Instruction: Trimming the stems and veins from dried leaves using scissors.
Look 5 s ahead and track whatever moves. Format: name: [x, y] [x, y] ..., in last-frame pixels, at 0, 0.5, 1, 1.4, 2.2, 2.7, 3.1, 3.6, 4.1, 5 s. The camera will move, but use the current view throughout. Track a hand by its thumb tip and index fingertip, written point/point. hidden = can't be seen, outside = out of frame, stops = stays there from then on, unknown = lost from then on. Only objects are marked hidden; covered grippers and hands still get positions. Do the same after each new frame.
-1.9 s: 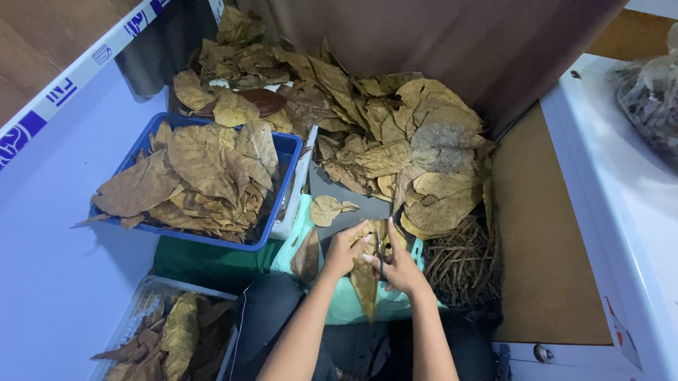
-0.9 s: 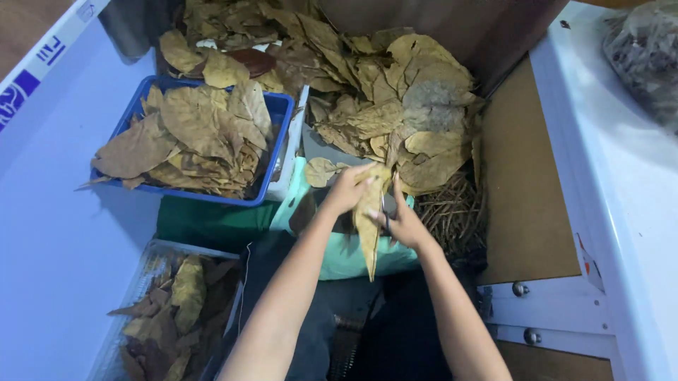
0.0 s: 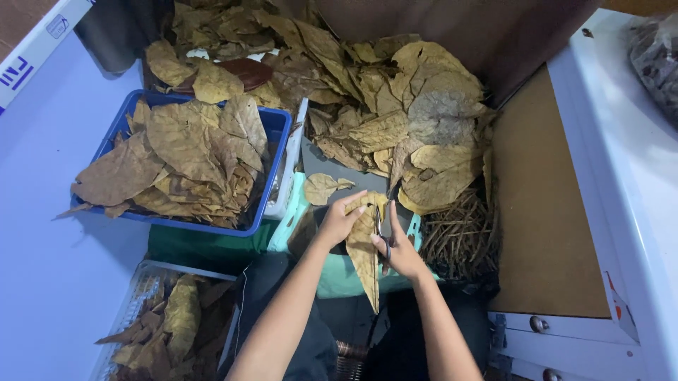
black-handled scissors: [381, 235] [378, 233] [379, 228] [378, 227] [378, 227] [378, 226] [379, 224] [380, 223] [394, 212] [392, 214]
pointed dried leaf with midrib: [364, 246] [363, 245] [362, 245] [363, 246] [363, 247] [361, 251] [359, 254] [361, 239] [355, 220] [358, 219]
left hand: [364, 205]/[367, 187] [361, 207]/[364, 189] [363, 208]/[365, 190] [361, 208]/[365, 189] [362, 211]/[364, 191] [363, 213]/[366, 194] [364, 217]/[368, 198] [357, 207]/[356, 188] [345, 192]/[342, 173] [344, 196]/[345, 176]
right hand: [369, 237]/[390, 202] [364, 227]/[388, 199] [363, 226]/[389, 199] [361, 222]/[388, 194] [361, 224]/[387, 193] [363, 224]/[390, 196] [362, 224]/[389, 195] [365, 225]/[393, 196] [378, 215]/[407, 189] [377, 221]/[390, 203]

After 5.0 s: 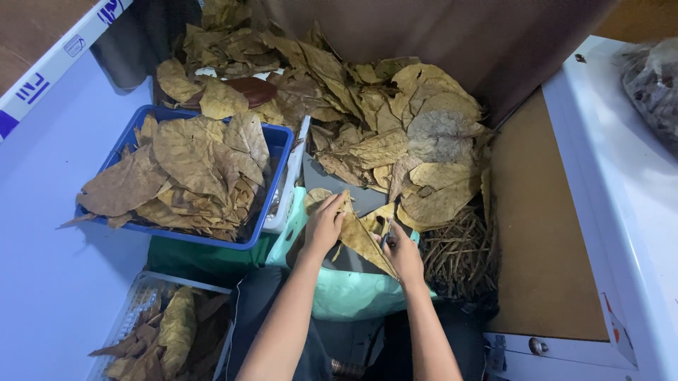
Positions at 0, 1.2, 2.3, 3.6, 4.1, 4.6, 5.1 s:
black-handled scissors: [391, 231] [395, 226] [379, 232] [391, 236] [399, 226] [390, 275] [362, 319]
yellowish dried leaf half: [378, 220] [383, 227] [391, 224] [391, 261] [390, 266] [393, 273] [393, 273]
left hand: [343, 211]/[345, 191] [366, 237]/[354, 207] [370, 252]/[364, 211] [372, 262]/[365, 213] [363, 279]/[358, 228] [360, 272]/[355, 233] [364, 260]/[361, 223]
right hand: [376, 237]/[389, 219] [386, 239]/[401, 222] [375, 241]/[386, 229] [393, 255]/[393, 242] [412, 248]/[404, 238] [381, 290]/[395, 281] [355, 316]/[358, 310]

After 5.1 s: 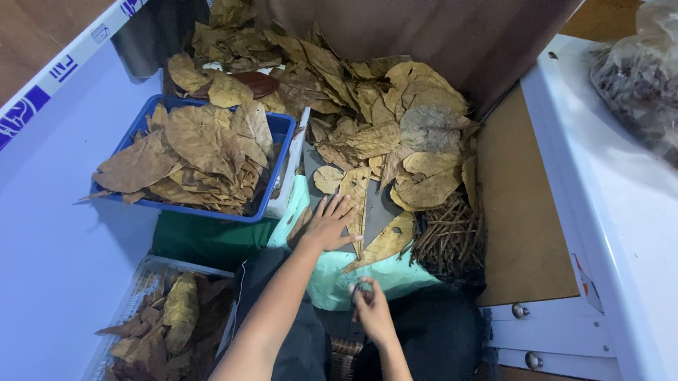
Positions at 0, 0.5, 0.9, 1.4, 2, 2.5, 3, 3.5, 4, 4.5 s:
black-handled scissors: [360, 291] [386, 241] [381, 218] [382, 229] [390, 222] [359, 285] [359, 288] [359, 282] stops
yellowish dried leaf half: [387, 240] [386, 234] [374, 245] [379, 235] [378, 217] [386, 219] stops
right hand: [353, 288]/[356, 283] [385, 249]/[390, 237] [386, 228]/[389, 214] [385, 243]/[387, 230] [385, 233]/[390, 217] [348, 283]/[352, 298] [349, 283]/[349, 298] [350, 276]/[348, 288] stops

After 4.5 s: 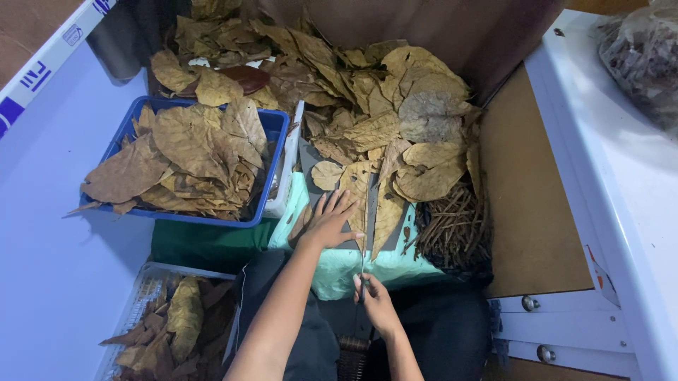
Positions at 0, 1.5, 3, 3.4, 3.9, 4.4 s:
black-handled scissors: [363, 279] [364, 274] [362, 269] [364, 267] [363, 262] [362, 261]
right hand: [354, 275]/[355, 288] [356, 270]/[353, 278] [355, 268]/[376, 237] [354, 263]/[377, 236] [355, 259]/[378, 231] [353, 260]/[381, 231]

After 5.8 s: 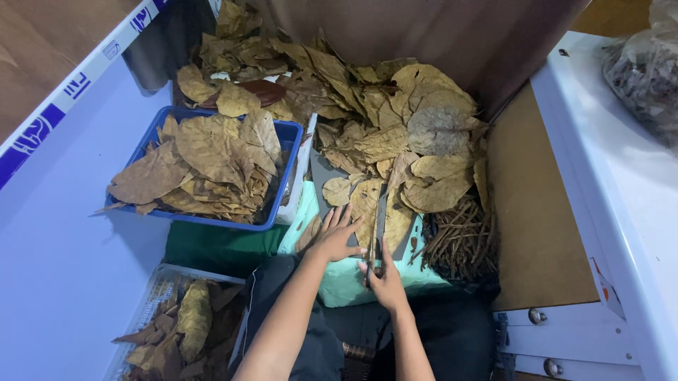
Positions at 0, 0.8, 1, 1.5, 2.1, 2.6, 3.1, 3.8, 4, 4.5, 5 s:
pointed dried leaf with midrib: [366, 216] [365, 219] [365, 219] [365, 221] [365, 225] [367, 226] [366, 229] [366, 230] [365, 232] stops
left hand: [367, 250]/[364, 216] [366, 249]/[363, 221] [367, 246]/[363, 220] [365, 252]/[365, 223] [361, 245]/[365, 229] [364, 247]/[366, 223] [365, 251]/[366, 227] [365, 245]/[369, 222] [366, 247]/[368, 224] [369, 253]/[369, 230] [366, 257]/[368, 234]

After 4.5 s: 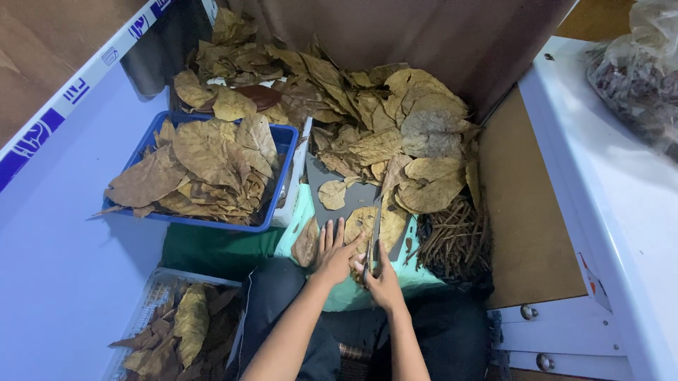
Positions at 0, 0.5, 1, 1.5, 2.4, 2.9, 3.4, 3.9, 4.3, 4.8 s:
pointed dried leaf with midrib: [360, 237] [361, 239] [362, 239] [361, 243] [362, 247] [359, 263] [359, 271] [357, 274] stops
left hand: [365, 255]/[365, 233] [362, 260]/[364, 237] [364, 249]/[364, 235] [367, 255]/[368, 236] [363, 252]/[367, 232] [363, 261]/[368, 237] [359, 264]/[368, 242] [352, 264]/[365, 245] stops

